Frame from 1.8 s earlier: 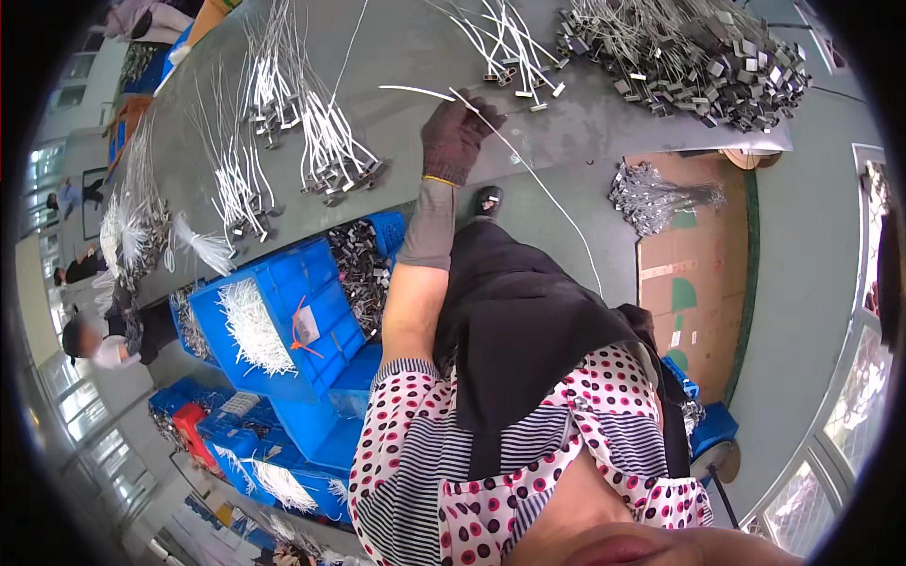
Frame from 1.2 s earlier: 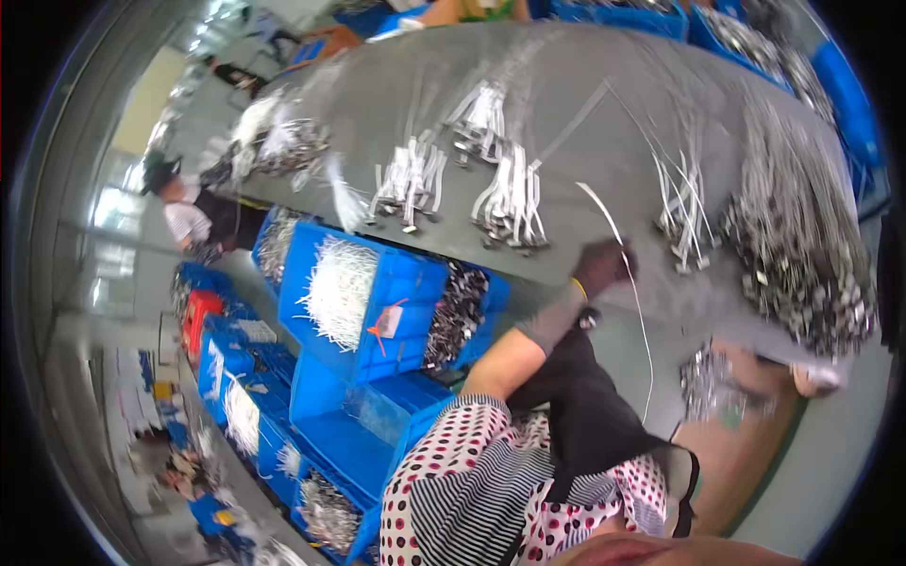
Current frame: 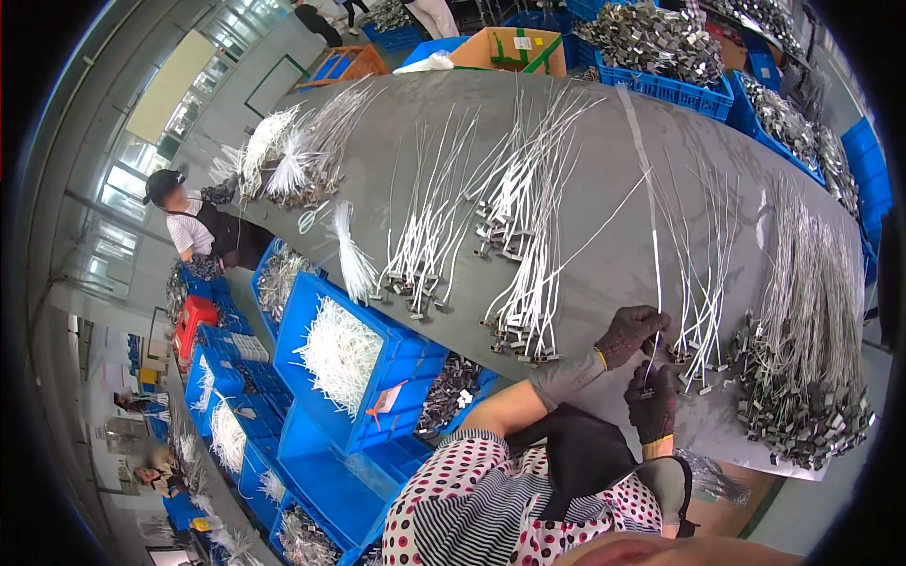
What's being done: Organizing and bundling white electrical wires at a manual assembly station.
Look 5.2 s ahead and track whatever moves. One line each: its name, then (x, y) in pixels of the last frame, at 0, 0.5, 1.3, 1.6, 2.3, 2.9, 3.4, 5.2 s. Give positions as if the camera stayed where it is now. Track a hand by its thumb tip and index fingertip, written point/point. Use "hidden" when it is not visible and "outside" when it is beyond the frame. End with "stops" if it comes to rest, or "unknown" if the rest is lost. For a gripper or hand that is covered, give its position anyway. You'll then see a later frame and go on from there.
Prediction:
small bunch of white-sleeved wires: (705, 323) (705, 323) (673, 318) (654, 252) (484, 295) hidden hidden hidden
handful of white sleeves: hidden hidden hidden hidden hidden (382, 370) (348, 343) (310, 384)
left hand: (667, 322)/(667, 330) (649, 318)/(648, 317) (618, 309)/(613, 296) (591, 297)/(581, 284) (373, 365)/(353, 375) (396, 374)/(391, 383) (367, 359)/(362, 361) (329, 372)/(336, 373)
right hand: (663, 366)/(648, 366) (665, 319)/(671, 312) (664, 305)/(675, 300) (644, 227)/(663, 230) (386, 289)/(383, 280) (365, 339)/(362, 329) (358, 380)/(354, 359) (331, 292)/(330, 290)

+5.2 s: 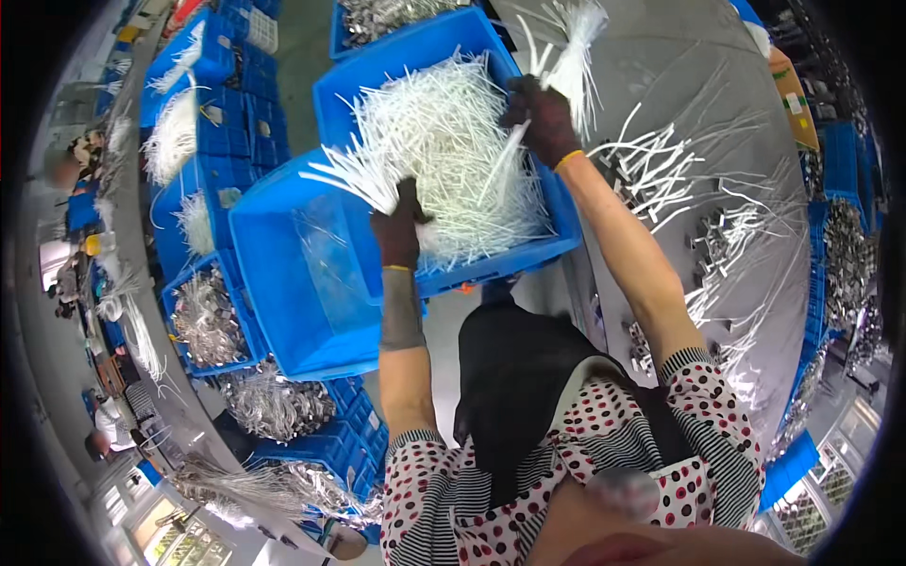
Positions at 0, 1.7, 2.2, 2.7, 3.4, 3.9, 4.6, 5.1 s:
handful of white sleeves: (368, 180) (479, 181) (449, 168) (421, 174) (467, 166) (488, 188) (406, 170) (617, 202)
left hand: (416, 186)/(416, 186) (482, 226)/(472, 215) (470, 180)/(477, 182) (465, 181)/(459, 163) (517, 164)/(512, 156) (508, 219)/(515, 225) (450, 192)/(461, 174) (610, 256)/(600, 259)
right hand: (513, 97)/(509, 92) (518, 112)/(519, 113) (453, 144)/(452, 126) (466, 180)/(454, 181) (517, 158)/(509, 162) (470, 177)/(464, 160) (585, 63)/(580, 75) (606, 195)/(608, 173)

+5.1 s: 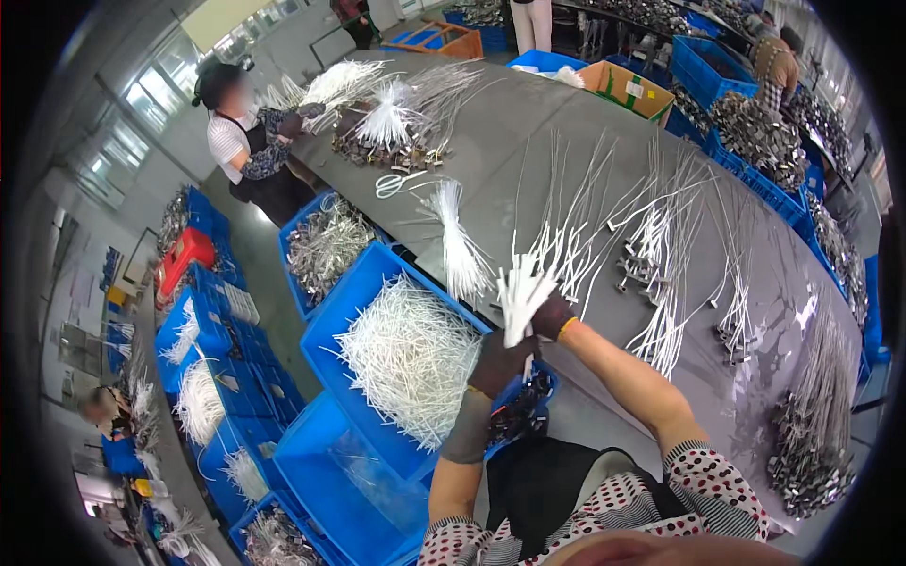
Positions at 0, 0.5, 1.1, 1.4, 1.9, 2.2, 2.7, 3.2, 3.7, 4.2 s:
handful of white sleeves: (520, 301) (641, 348) (643, 490) (656, 478) (704, 424) (726, 452) (742, 455) (748, 431) (737, 400) (744, 427)
thin wire with black connector: hidden hidden hidden hidden (762, 443) (757, 457) (698, 520) (697, 517) (696, 502) (764, 392)
left hand: (535, 339)/(534, 347) (659, 373)/(665, 368) (632, 519)/(634, 517) (629, 508)/(634, 507) (696, 451)/(697, 450) (716, 479)/(713, 479) (738, 478)/(735, 479) (748, 452)/(748, 451) (739, 424)/(736, 423) (739, 458)/(736, 458)
right hand: (515, 303)/(505, 288) (676, 373)/(656, 368) (757, 468)/(759, 464) (753, 463)/(755, 462) (746, 467)/(747, 466) (727, 498)/(725, 493) outside outside outside (714, 500)/(705, 499)

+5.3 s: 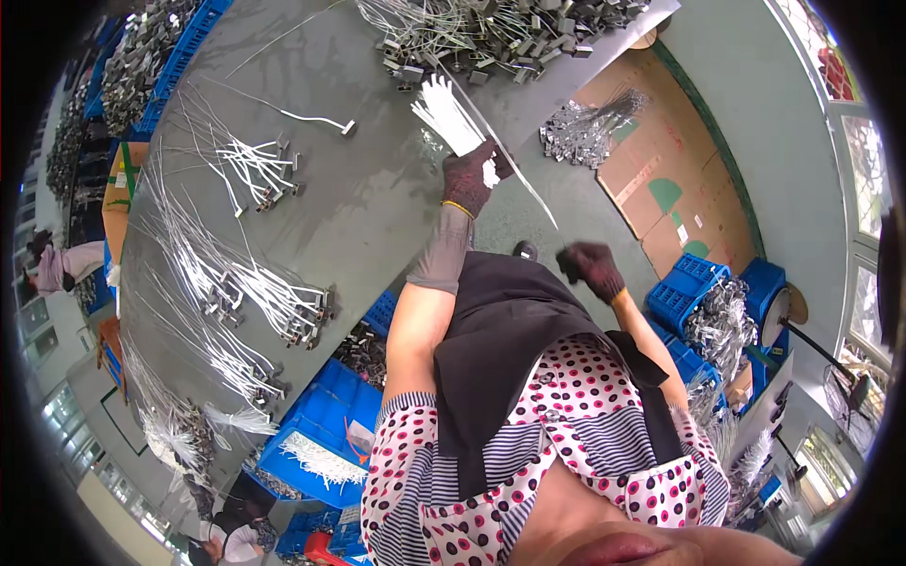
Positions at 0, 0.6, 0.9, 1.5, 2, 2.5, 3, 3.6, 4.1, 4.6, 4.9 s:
handful of white sleeves: (456, 125) (384, 144) (398, 144) (339, 109) (331, 117) (341, 102) (309, 130) (488, 102) (392, 87) (427, 117) (413, 108)
thin wire with black connector: (495, 141) (535, 212) (501, 193) (290, 83) (281, 109) (277, 104) (279, 107) stops
thin wire with black connector: hidden hidden hidden hidden hidden hidden (459, 27) (533, 158) (532, 186) (433, 114) (363, 66)
left hand: (500, 155)/(497, 149) (428, 130)/(429, 127) (445, 143)/(447, 138) (395, 117)/(393, 116) (371, 121)/(368, 118) (380, 121)/(383, 128) (351, 130)/(354, 131) (524, 126)/(525, 128) (439, 86)/(442, 80) (474, 133)/(478, 134) (459, 141)/(463, 142)
right hand: (569, 254)/(562, 259) (624, 313)/(627, 321) (602, 284)/(604, 286) (415, 101)/(422, 112) (394, 121)/(402, 115) (415, 71)/(439, 64) (482, 53)/(489, 64) (583, 289)/(579, 289) (611, 317)/(611, 322) (566, 220)/(564, 216) (455, 106)/(461, 108)

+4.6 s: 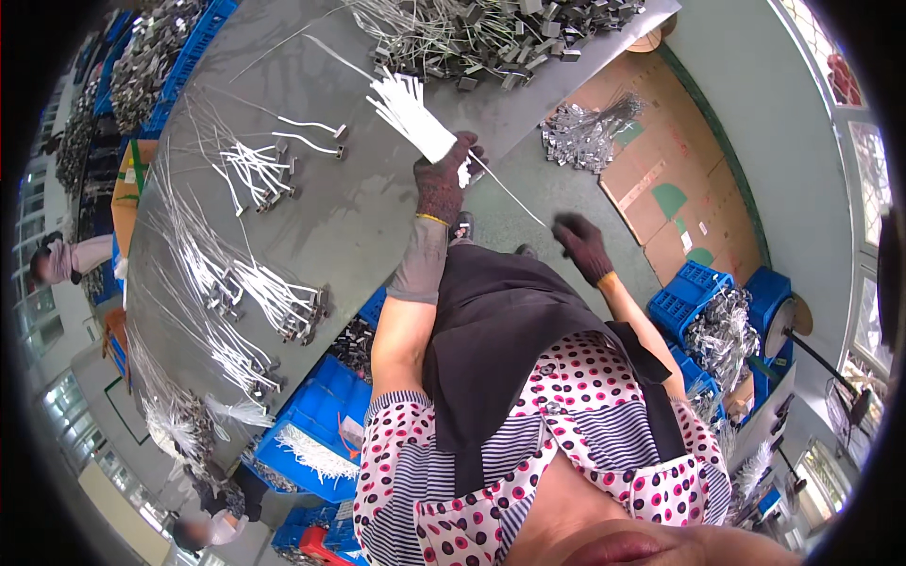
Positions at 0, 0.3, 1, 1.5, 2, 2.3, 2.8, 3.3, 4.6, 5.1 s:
handful of white sleeves: (418, 123) (405, 114) (338, 118) (491, 121) (395, 97) (378, 108) (429, 124) (351, 92) (468, 99) (419, 115)
thin wire with black connector: (425, 120) (357, 73) (302, 109) stops
thin wire with black connector: hidden hidden (497, 57) (531, 184) (525, 191) (512, 198) (395, 80) (307, 110) (299, 117) (299, 117)
thin wire with black connector: hidden hidden hidden hidden hidden hidden hidden (448, 28) (550, 191) (542, 203)
left hand: (463, 139)/(468, 139) (449, 146)/(454, 148) (388, 144)/(385, 140) (523, 148)/(529, 143) (443, 98)/(451, 96) (425, 108)/(429, 107) (471, 144)/(472, 139) (379, 117)/(377, 128) (508, 117)/(511, 117) (457, 118)/(464, 113)
right hand: (558, 226)/(558, 222) (444, 112)/(453, 114) (513, 93)/(526, 86) (587, 301)/(584, 301) (605, 324)/(607, 329) (610, 316)/(613, 322) (525, 183)/(529, 175) (457, 54)/(470, 49) (607, 329)/(606, 329) (612, 311)/(611, 312)

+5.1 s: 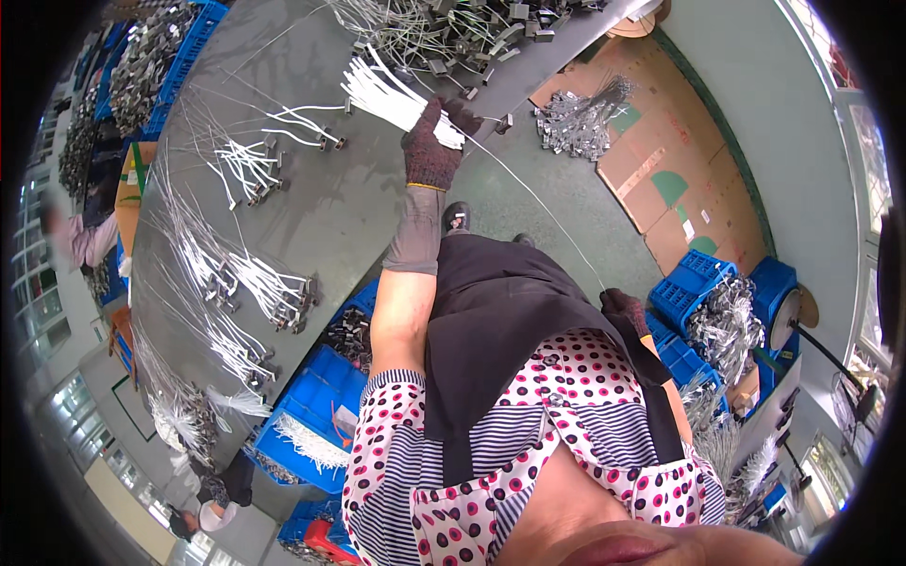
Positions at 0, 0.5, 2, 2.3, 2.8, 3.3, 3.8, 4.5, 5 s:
handful of white sleeves: (396, 102) (353, 133) (333, 109) (295, 113) (318, 110) (324, 110) (419, 103) (341, 146) (326, 159)
thin wire with black connector: (521, 184) (473, 181) (430, 161) (395, 148) (307, 105) (296, 99) stops
thin wire with black connector: (432, 88) (432, 88) (432, 88) (432, 88) (432, 88) (438, 84) (501, 169) (481, 197) (461, 207)
left hand: (433, 103)/(442, 98) (396, 132)/(407, 123) (380, 110)/(384, 117) (340, 110)/(346, 112) (357, 115)/(362, 119) (366, 138)/(369, 129) (452, 118)/(458, 117) (379, 130)/(387, 122) (366, 146)/(371, 144)
right hand: (605, 297)/(604, 298) (576, 263)/(577, 260) (489, 208)/(486, 222) (494, 166)/(482, 195) (380, 95)/(377, 123) (495, 132)/(490, 121) (589, 282)/(577, 277) (600, 295)/(592, 284) (591, 285)/(585, 277)

